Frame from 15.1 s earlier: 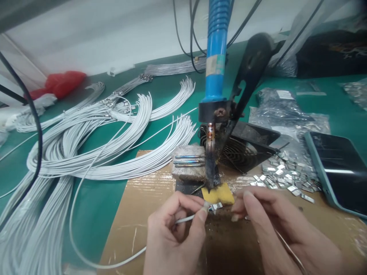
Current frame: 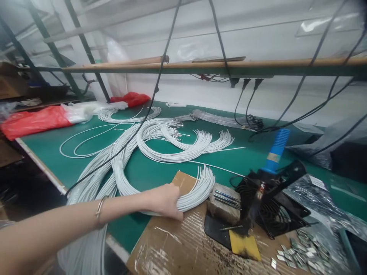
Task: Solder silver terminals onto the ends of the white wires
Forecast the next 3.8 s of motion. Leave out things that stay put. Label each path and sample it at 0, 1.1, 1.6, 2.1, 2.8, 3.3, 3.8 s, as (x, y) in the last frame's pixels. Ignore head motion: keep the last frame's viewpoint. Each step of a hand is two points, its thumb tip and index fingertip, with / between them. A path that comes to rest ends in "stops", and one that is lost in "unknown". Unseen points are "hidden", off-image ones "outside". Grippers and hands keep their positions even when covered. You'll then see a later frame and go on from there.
bundle of white wires: (131, 191) (134, 214) (153, 200) (150, 204) (147, 195) (150, 195) (155, 202)
yellow sponge: (245, 244) (245, 244) (245, 244) (245, 244) outside (285, 259) (256, 243)
left hand: (185, 210)/(183, 203) outside/(164, 258) (191, 256)/(180, 230) outside/(191, 258) (204, 262)/(186, 233) (209, 261)/(194, 225) (233, 235)/(232, 224)

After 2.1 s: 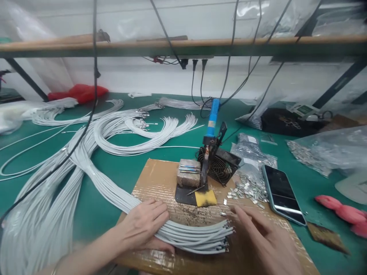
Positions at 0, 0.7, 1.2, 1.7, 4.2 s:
bundle of white wires: (122, 199) (118, 193) (121, 191) (129, 196) (129, 196)
yellow sponge: (205, 198) (244, 199) (226, 196) (208, 194) (299, 235)
left hand: (178, 253)/(164, 227) (173, 224)/(159, 210) (179, 222)/(167, 201) (194, 195)/(194, 188) (206, 237)/(206, 244)
right hand: (231, 210)/(227, 210) (251, 206)/(260, 207) unknown

